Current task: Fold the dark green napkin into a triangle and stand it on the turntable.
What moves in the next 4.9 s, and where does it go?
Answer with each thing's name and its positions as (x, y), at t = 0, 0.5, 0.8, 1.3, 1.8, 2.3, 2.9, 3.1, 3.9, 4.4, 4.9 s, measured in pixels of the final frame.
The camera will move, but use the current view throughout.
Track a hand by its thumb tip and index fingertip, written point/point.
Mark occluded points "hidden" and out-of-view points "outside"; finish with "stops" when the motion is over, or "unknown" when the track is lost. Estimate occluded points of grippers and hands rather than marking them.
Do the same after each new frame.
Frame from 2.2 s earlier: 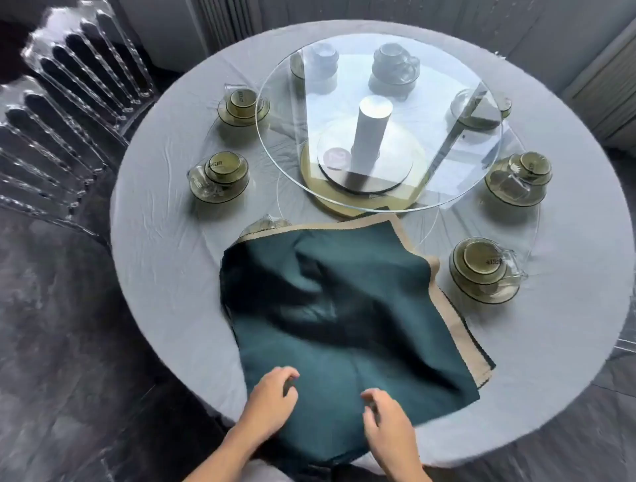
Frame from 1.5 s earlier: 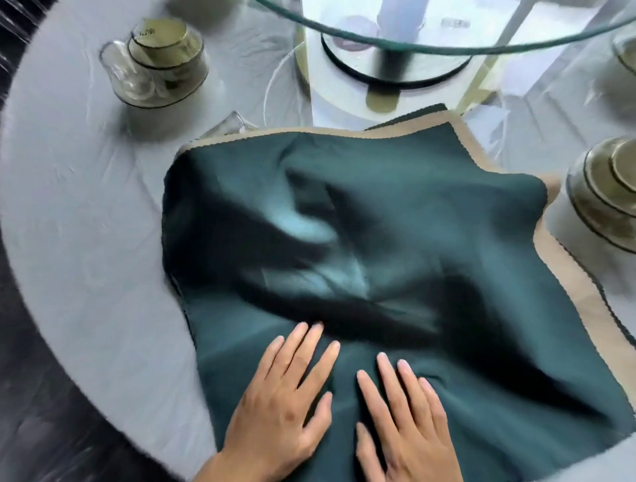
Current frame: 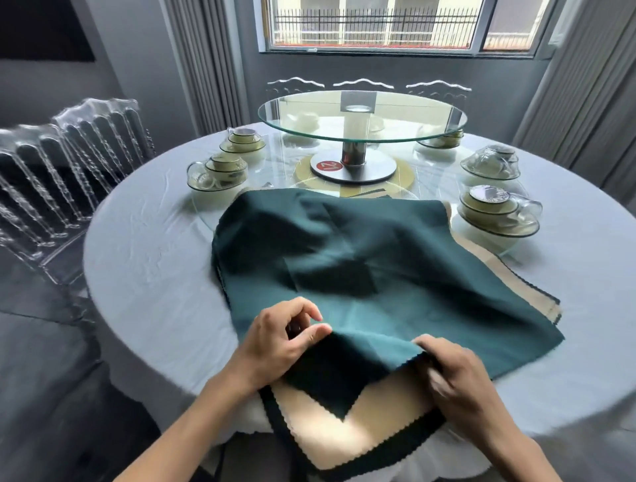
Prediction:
dark green napkin: (358, 278) (360, 268) (375, 297) (379, 314) (376, 333) (376, 327) (367, 296) (365, 308) (368, 301) (375, 303) (380, 304)
left hand: (332, 332)/(323, 318) (281, 330)/(299, 319) (292, 359)/(299, 365) (326, 343)/(325, 322) (326, 413)/(323, 390) (337, 396)/(338, 343) (322, 365)/(341, 339) (346, 380)/(342, 359) (346, 368)/(342, 337) (364, 361)/(350, 336) (372, 369)/(364, 320)
right hand: (417, 361)/(412, 356) (411, 310)/(428, 331) (445, 344)/(471, 369) (417, 338)/(419, 318) (425, 388)/(405, 360) (400, 277)/(399, 275) (393, 205)/(394, 208) (389, 217)/(390, 220) (394, 209)/(394, 213) (402, 211)/(401, 205) (459, 368)/(467, 331)

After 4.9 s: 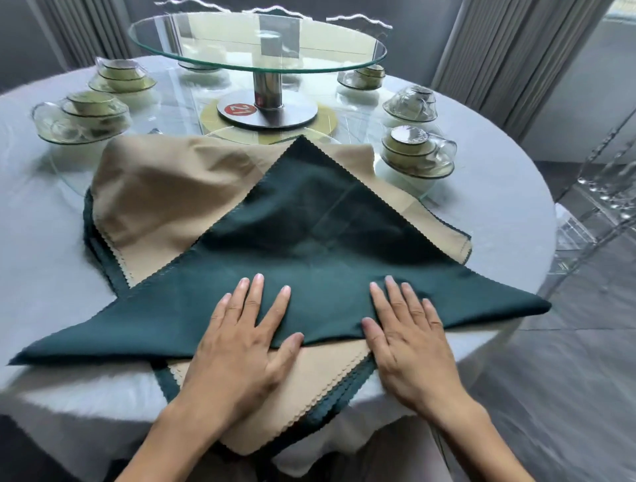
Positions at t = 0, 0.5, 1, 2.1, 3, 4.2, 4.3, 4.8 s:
dark green napkin: (303, 263) (302, 260) (310, 258) (271, 321) (307, 296) (296, 306) (298, 303) (296, 301)
left hand: (296, 336)/(286, 283) (296, 335)/(285, 278) (80, 367)/(116, 315) (132, 234)/(141, 235) (218, 226)/(208, 236) (149, 336)/(142, 304) (153, 335)/(148, 311) (275, 350)/(272, 307)
right hand: (384, 318)/(392, 278) (318, 309)/(324, 275) (297, 333)/(303, 289) (260, 409)/(250, 374) (271, 362)/(271, 331) (273, 375)/(272, 327) (273, 376)/(272, 327) (280, 379)/(277, 327)

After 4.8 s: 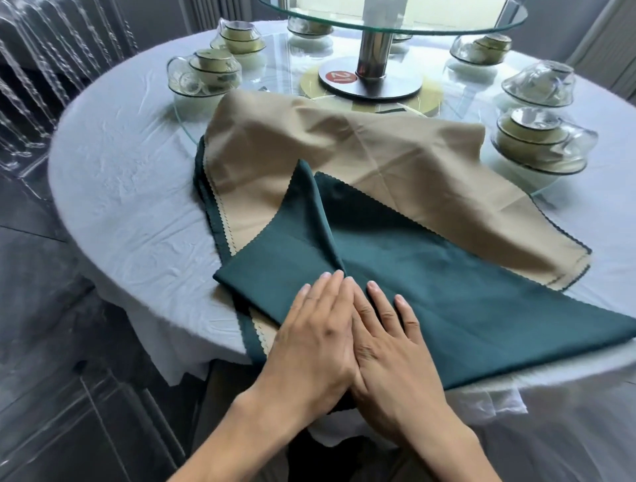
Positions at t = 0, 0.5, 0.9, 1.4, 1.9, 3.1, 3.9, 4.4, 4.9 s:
dark green napkin: (373, 273) (373, 289) (380, 284) (341, 264) (336, 274) (331, 288) (331, 285) (386, 300) (360, 313)
left hand: (346, 315)/(346, 274) (385, 364)/(349, 289) (390, 378)/(350, 292) (393, 411)/(363, 278) (351, 386)/(376, 350) (326, 399)/(375, 350) (315, 351)/(353, 336) (341, 302)/(341, 285) (352, 245)/(358, 246)
right hand: (344, 345)/(347, 295) (559, 363)/(516, 310) (625, 254)/(598, 242) (356, 178)/(351, 177) (352, 187)/(346, 191) (416, 291)/(398, 247) (388, 359)/(351, 312) (467, 298)/(444, 298) (442, 279)/(429, 279)

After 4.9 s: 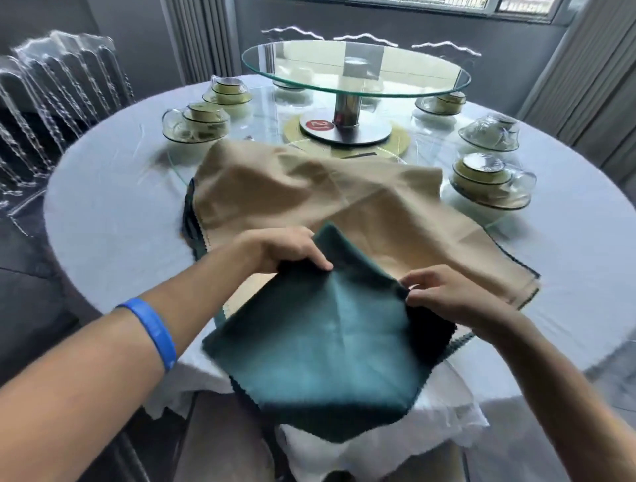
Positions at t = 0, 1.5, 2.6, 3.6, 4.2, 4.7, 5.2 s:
dark green napkin: (336, 338) (335, 312) (338, 347) (339, 325) stops
left hand: (327, 275)/(333, 275) (295, 254)/(307, 244) (281, 337)/(295, 329) (324, 338)/(328, 305) (339, 368)/(335, 317) (310, 330)/(324, 299) (297, 300)/(310, 268)
right hand: (408, 304)/(397, 304) (366, 244)/(366, 248) (404, 351)/(369, 339) (345, 333)/(342, 305) (381, 313)/(380, 275) (327, 355)/(328, 318) (323, 362)/(326, 324)

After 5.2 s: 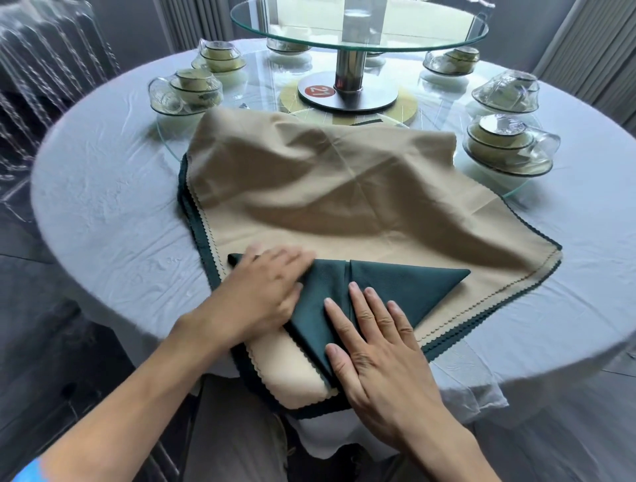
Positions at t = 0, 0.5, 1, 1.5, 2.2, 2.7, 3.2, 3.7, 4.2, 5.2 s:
dark green napkin: (346, 303) (347, 300) (371, 307) (354, 312) (360, 312) (356, 316) (355, 322) (359, 260) (360, 303) (360, 301)
left hand: (302, 280)/(315, 246) (328, 273)/(369, 281) (358, 270)/(404, 255) (344, 288)/(345, 252) (310, 323)/(324, 282) (316, 326)/(320, 285) (326, 320)/(331, 304) (408, 352)/(409, 329) (332, 305)/(341, 271) (343, 293)/(350, 284)
right hand: (332, 344)/(334, 304) (334, 346)/(335, 305) (358, 319)/(365, 282) (397, 298)/(394, 263) (420, 328)/(404, 307) (408, 322)/(408, 273) (411, 324)/(419, 287) (392, 277)/(381, 275) (386, 268)/(375, 251) (393, 305)/(392, 287)

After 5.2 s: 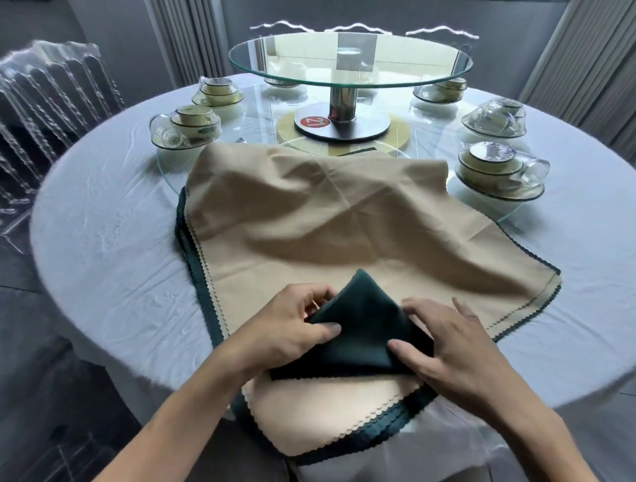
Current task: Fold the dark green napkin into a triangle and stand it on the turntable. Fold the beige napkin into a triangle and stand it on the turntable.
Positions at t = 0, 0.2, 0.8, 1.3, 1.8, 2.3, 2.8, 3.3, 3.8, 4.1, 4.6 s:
dark green napkin: (358, 336) (398, 274) (409, 206) (411, 207) (531, 143) (322, 166) (284, 171) (290, 169) (279, 167) (271, 167) (271, 167)
stack of beige and green napkins: (343, 253) (343, 253) (348, 227) (347, 220) (352, 243) (318, 331) (303, 322) stops
left hand: (340, 328)/(347, 319) (359, 291)/(373, 275) (342, 147)/(326, 156) (336, 141)/(320, 144) (310, 189)/(322, 177) (289, 310)/(305, 289) (293, 268)/(295, 252) (283, 217)/(287, 206) (260, 215)/(264, 204) (254, 230)/(247, 205) (313, 238)/(317, 225)
right hand: (391, 340)/(390, 319) (389, 304)/(383, 298) (406, 270)/(403, 263) (407, 266)/(404, 262) (527, 201)/(509, 197) (357, 192)/(349, 189) (298, 194)/(314, 201) (313, 215)/(322, 223) (309, 221)/(321, 228) (423, 204)/(427, 219) (438, 235)/(454, 229)

